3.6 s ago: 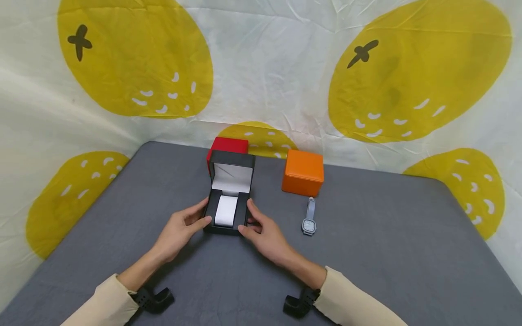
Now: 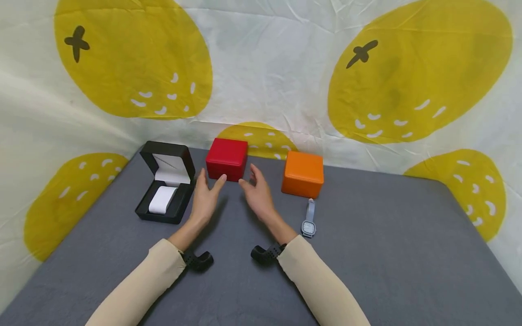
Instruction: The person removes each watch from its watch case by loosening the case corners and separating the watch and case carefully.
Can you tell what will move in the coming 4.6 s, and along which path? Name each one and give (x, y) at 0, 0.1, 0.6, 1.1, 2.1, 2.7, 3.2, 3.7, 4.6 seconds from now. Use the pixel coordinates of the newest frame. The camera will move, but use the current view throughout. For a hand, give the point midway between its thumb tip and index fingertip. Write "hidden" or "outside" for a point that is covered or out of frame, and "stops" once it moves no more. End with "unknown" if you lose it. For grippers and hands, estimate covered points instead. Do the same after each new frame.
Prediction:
red watch box: (227, 159) (227, 159) (224, 156) (225, 158) (228, 171) (234, 193) (232, 210) stops
left hand: (218, 172) (219, 169) (217, 159) (219, 162) (220, 175) (220, 201) (216, 218) (217, 217) (223, 210)
right hand: (250, 172) (249, 171) (244, 166) (247, 164) (254, 174) (258, 202) (255, 223) (257, 225) (248, 218)

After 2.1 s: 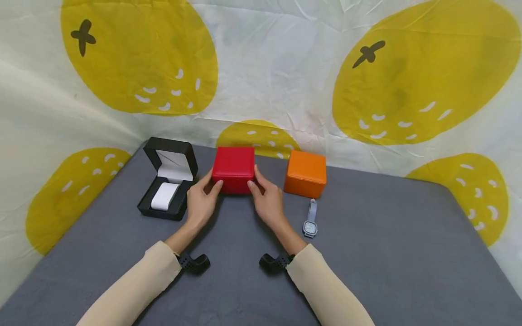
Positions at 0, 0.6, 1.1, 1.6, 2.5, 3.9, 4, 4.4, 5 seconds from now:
red watch box: (233, 170) (238, 192) (235, 209) (235, 210) (234, 210) (235, 210) (234, 210) (236, 208) (238, 203)
left hand: (223, 174) (224, 200) (219, 217) (219, 216) (226, 209) stops
right hand: (257, 173) (262, 202) (258, 222) (260, 225) (251, 218) (250, 208) (251, 205) (254, 190) (258, 175)

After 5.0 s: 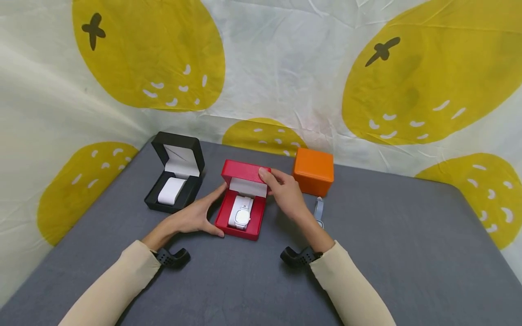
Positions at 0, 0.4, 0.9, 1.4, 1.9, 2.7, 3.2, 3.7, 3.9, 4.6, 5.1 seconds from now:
right hand: (264, 173) (266, 168) (267, 162) (268, 162) (274, 179) (268, 224) (268, 233) (260, 229) stops

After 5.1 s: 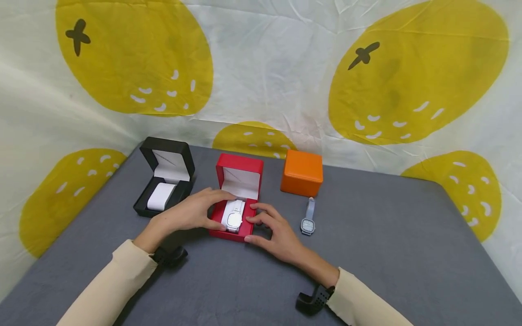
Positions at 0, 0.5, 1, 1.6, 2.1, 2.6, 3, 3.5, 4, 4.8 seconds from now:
white wristwatch: (234, 218) (235, 219) (234, 219) (235, 217) (233, 215) (233, 212) (235, 211) (241, 214) (246, 219) (251, 221)
white watch cushion: (229, 215) (230, 214) (230, 213) (230, 212) (229, 210) (229, 207) (230, 206) (236, 208) (241, 212) (245, 214)
left hand: (235, 214) (235, 216) (236, 216) (236, 214) (235, 211) (234, 208) (235, 206) (242, 208) (246, 213) (249, 215)
right hand: (251, 232) (251, 233) (251, 233) (251, 232) (251, 231) (252, 231) (252, 232) (259, 216) (252, 215) (251, 217)

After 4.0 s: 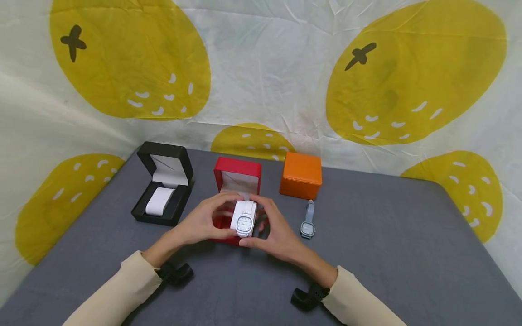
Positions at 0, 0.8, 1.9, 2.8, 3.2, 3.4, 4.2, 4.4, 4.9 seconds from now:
white wristwatch: (245, 223) (249, 225) (249, 226) (251, 226) (251, 226) (252, 225) (282, 217) (298, 218) (328, 218)
white watch cushion: (240, 216) (243, 218) (242, 219) (242, 218) (242, 218) (242, 217) (229, 207) stops
left hand: (244, 217) (247, 219) (245, 219) (245, 219) (244, 218) (244, 216) (230, 203) stops
right hand: (250, 219) (250, 221) (250, 222) (251, 221) (252, 221) (253, 220) (281, 212) (297, 212) (327, 212)

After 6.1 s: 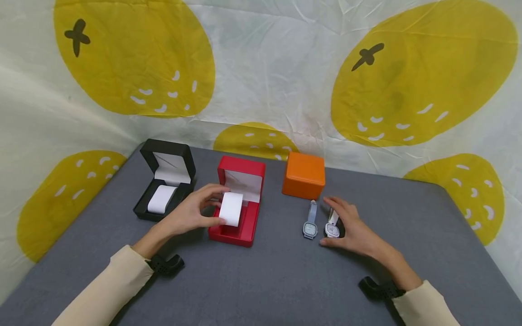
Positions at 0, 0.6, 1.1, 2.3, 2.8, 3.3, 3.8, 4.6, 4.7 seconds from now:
right hand: (329, 220) (310, 215) (271, 229) (253, 232) (253, 232) (253, 232) (254, 230) (250, 225) (250, 224)

